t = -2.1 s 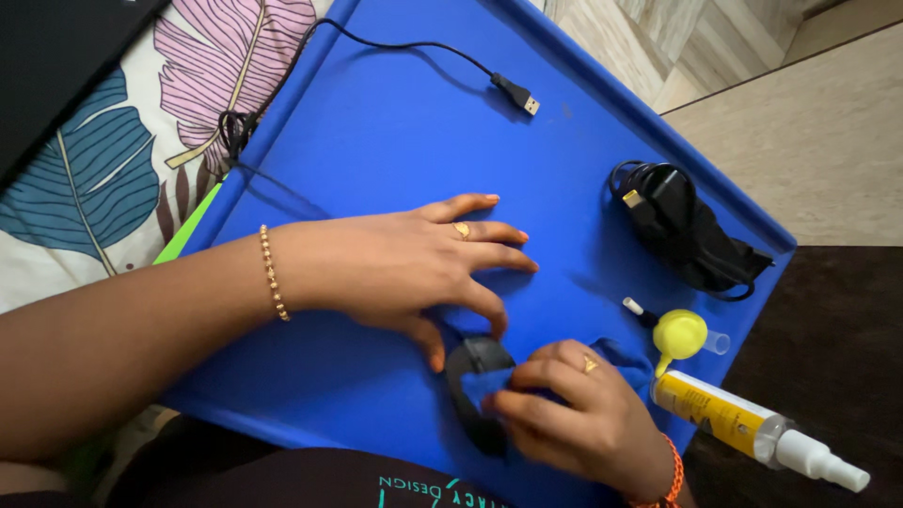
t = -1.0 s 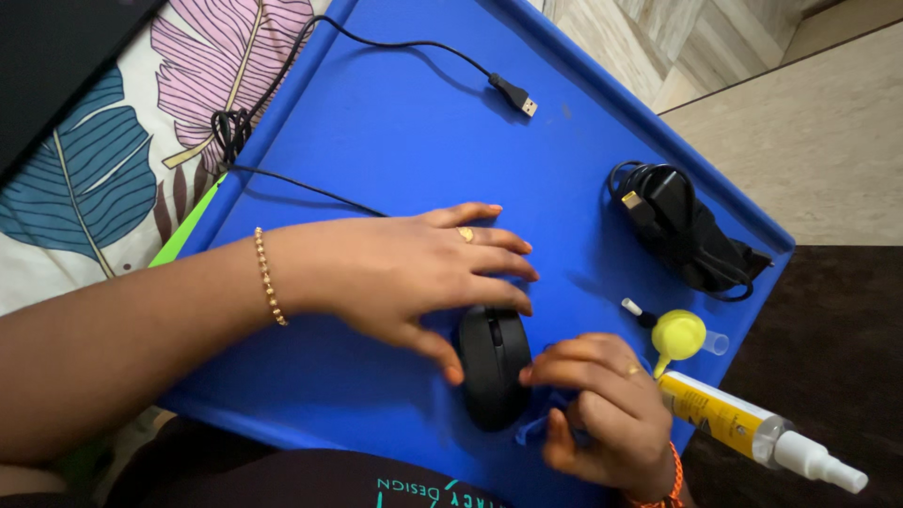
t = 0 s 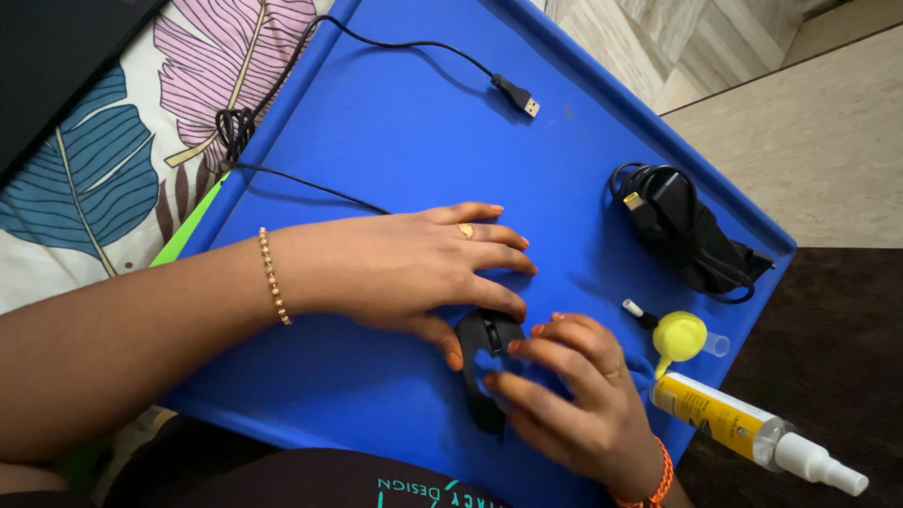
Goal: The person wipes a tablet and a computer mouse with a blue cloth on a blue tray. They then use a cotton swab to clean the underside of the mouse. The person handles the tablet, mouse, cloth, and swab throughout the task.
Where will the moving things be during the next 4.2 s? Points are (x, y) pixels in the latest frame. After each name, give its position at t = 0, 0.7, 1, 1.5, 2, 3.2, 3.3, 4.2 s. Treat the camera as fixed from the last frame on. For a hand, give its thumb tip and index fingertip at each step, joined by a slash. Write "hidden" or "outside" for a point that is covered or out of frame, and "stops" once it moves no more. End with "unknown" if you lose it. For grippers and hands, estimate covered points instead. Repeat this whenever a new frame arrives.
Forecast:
blue cleaning cloth: (497, 367) (515, 382) (503, 354) (510, 343) (496, 365) (507, 385) (506, 360) (619, 364)
right hand: (507, 398)/(496, 375) (532, 400)/(522, 389) (524, 383)/(510, 366) (525, 379)/(510, 362) (513, 400)/(498, 380) (522, 428)/(498, 400) (525, 397)/(507, 369) (534, 452)/(523, 434)

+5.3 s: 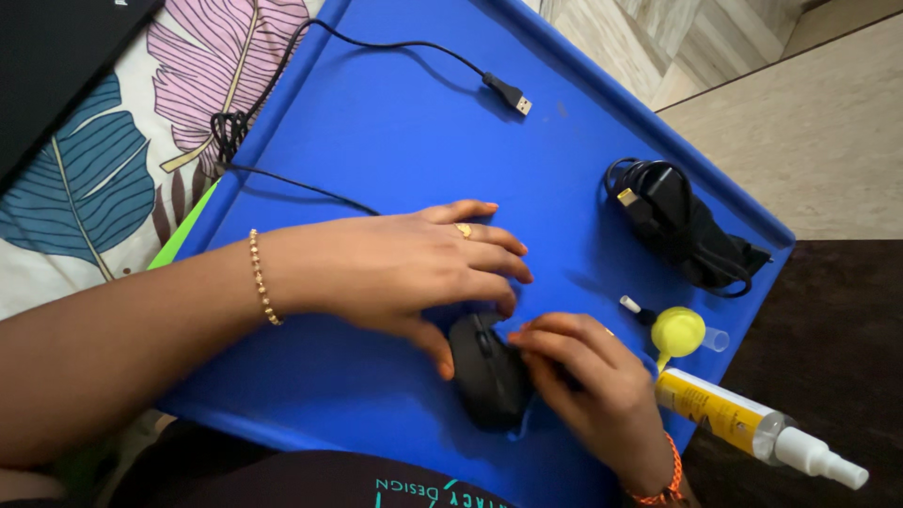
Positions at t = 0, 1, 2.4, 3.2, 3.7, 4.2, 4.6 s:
black wired computer mouse: (488, 371) (504, 344) (535, 313) (509, 295) (528, 296) (551, 277) (550, 300)
blue cleaning cloth: (528, 402) (579, 378) (591, 335) (518, 328) (570, 339) (547, 356) (560, 347)
left hand: (444, 382)/(505, 311) (452, 355)/(520, 310) (513, 301)/(468, 271) (518, 291)/(446, 279) (523, 260)/(472, 287) (518, 235)/(483, 295) (520, 284)/(475, 338)
right hand: (528, 360)/(523, 336) (522, 392)/(568, 359) (587, 328)/(597, 312) (519, 367)/(524, 346) (569, 348)/(580, 346) (570, 348)/(583, 341) (572, 339)/(583, 340)

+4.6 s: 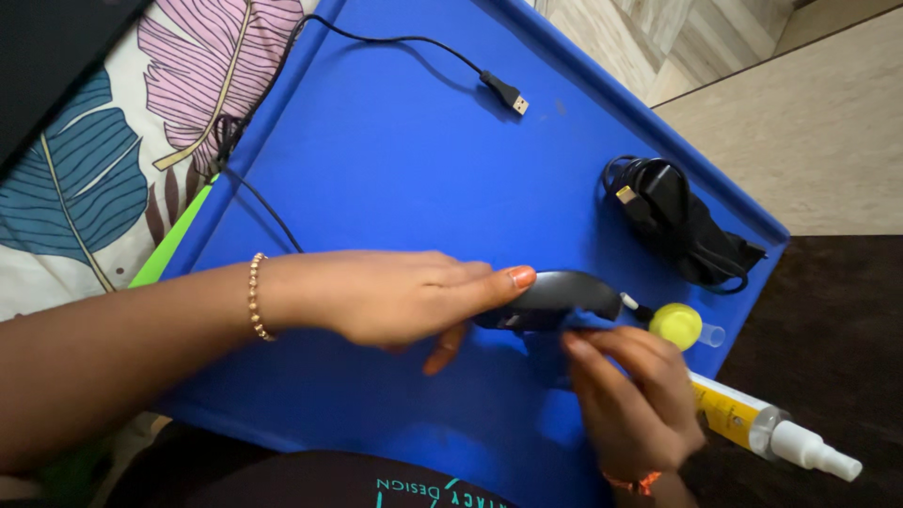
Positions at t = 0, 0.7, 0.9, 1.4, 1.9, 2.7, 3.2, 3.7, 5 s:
black wired computer mouse: (547, 298) (544, 291) (544, 279) (560, 256) (537, 296) (516, 324) stops
blue cleaning cloth: (557, 344) (545, 334) (553, 354) (589, 343) (589, 343) (566, 309) stops
small white-handled brush: (635, 306) (635, 306) hidden hidden hidden (601, 335) (576, 343) (555, 350) (559, 350)
left hand: (517, 282)/(472, 335) (526, 314)/(455, 339) (527, 322)/(453, 313) (527, 315)/(501, 226) (521, 339)/(497, 260) (511, 305)/(474, 281) (472, 353)/(530, 278) (478, 361)/(530, 283) (479, 365)/(530, 286)
right hand: (569, 337)/(580, 337) (542, 337)/(549, 328) (572, 311)/(585, 295) (625, 305)/(631, 285) (623, 304)/(618, 282) (610, 335)/(634, 338) (590, 347)/(607, 344) (555, 359)/(574, 349) (553, 352)/(591, 346)

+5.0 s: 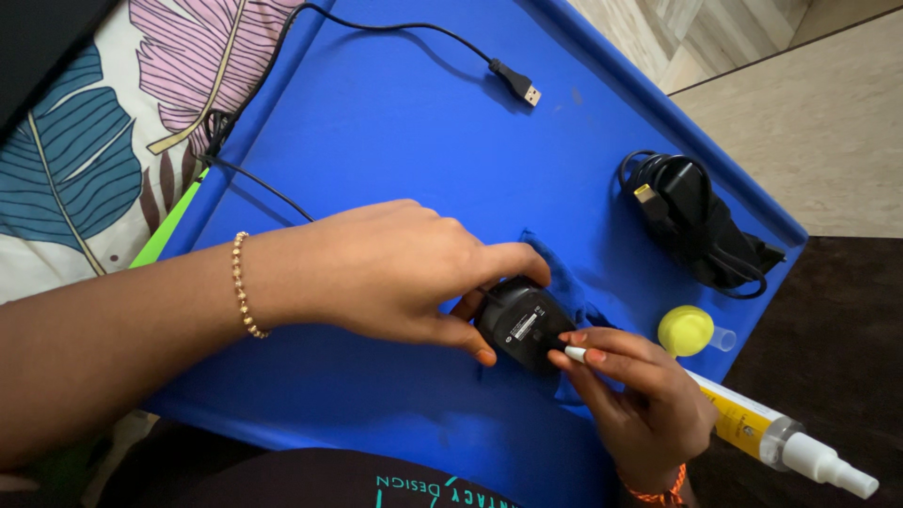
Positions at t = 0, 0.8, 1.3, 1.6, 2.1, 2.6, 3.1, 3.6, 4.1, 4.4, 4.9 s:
small white-handled brush: (567, 350) (590, 350) (560, 348) (558, 348) (554, 347) (555, 352) (556, 356) (556, 353) (583, 363) (601, 344) (574, 355)
right hand: (560, 352)/(601, 347) (583, 361)/(634, 360) (559, 355)/(595, 359) (564, 358)/(586, 356) (557, 358)/(581, 353) (549, 358)/(576, 354) (542, 374)/(579, 360) (546, 356)/(584, 350) (586, 359)/(616, 357) (598, 350)/(626, 351) (571, 369)/(600, 352)

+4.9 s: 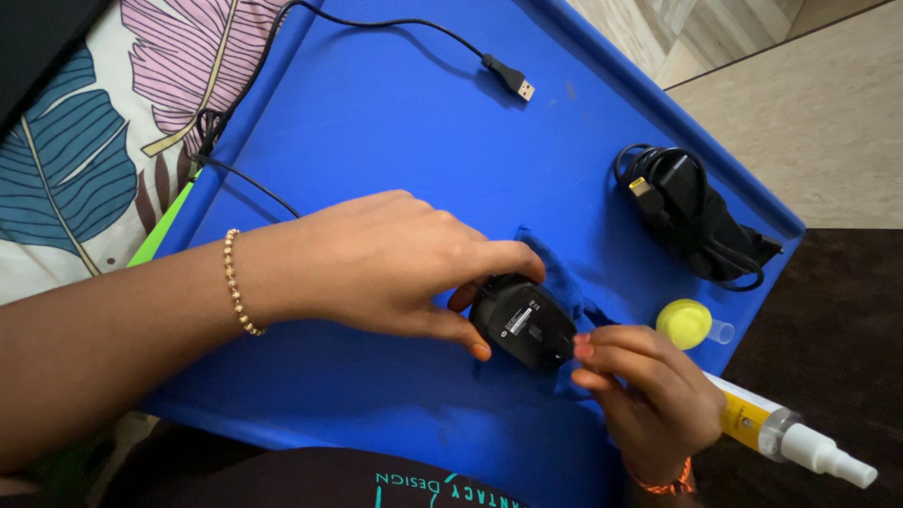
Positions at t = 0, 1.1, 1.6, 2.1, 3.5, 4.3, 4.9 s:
small white-handled brush: (570, 349) (569, 348) (560, 341) (559, 347) (550, 342) stops
right hand: (567, 363)/(596, 345) (564, 348)/(603, 348) (553, 354)/(586, 344) (556, 354)/(590, 346) (544, 351)/(570, 339) (551, 356)/(575, 338) (547, 357)/(570, 345)

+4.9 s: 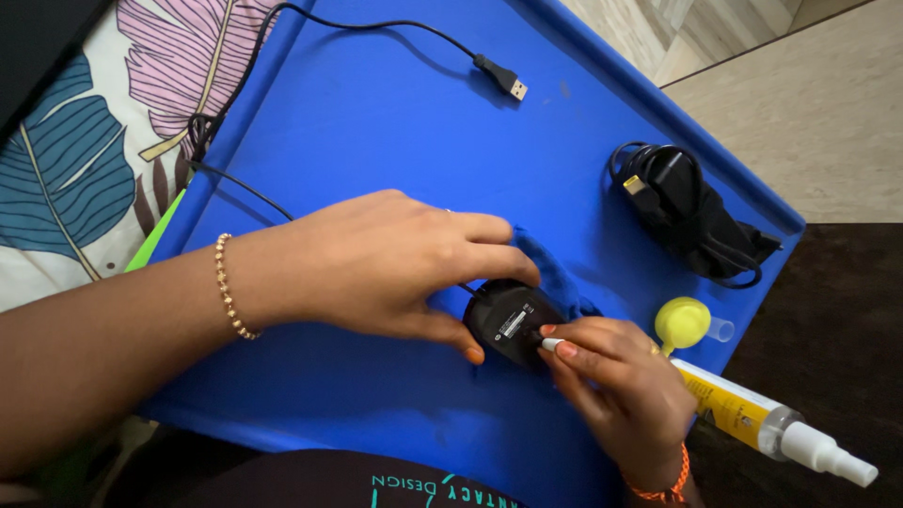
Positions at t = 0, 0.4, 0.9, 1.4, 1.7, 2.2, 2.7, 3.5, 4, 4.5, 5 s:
right hand: (544, 356)/(567, 344) (543, 356)/(573, 346) (543, 353)/(583, 345) (540, 353)/(581, 348) (539, 354)/(580, 348) (539, 354)/(583, 354) (543, 357)/(594, 351) (542, 358)/(589, 354) (537, 362)/(582, 356) (538, 360)/(580, 354) (539, 358)/(589, 357)

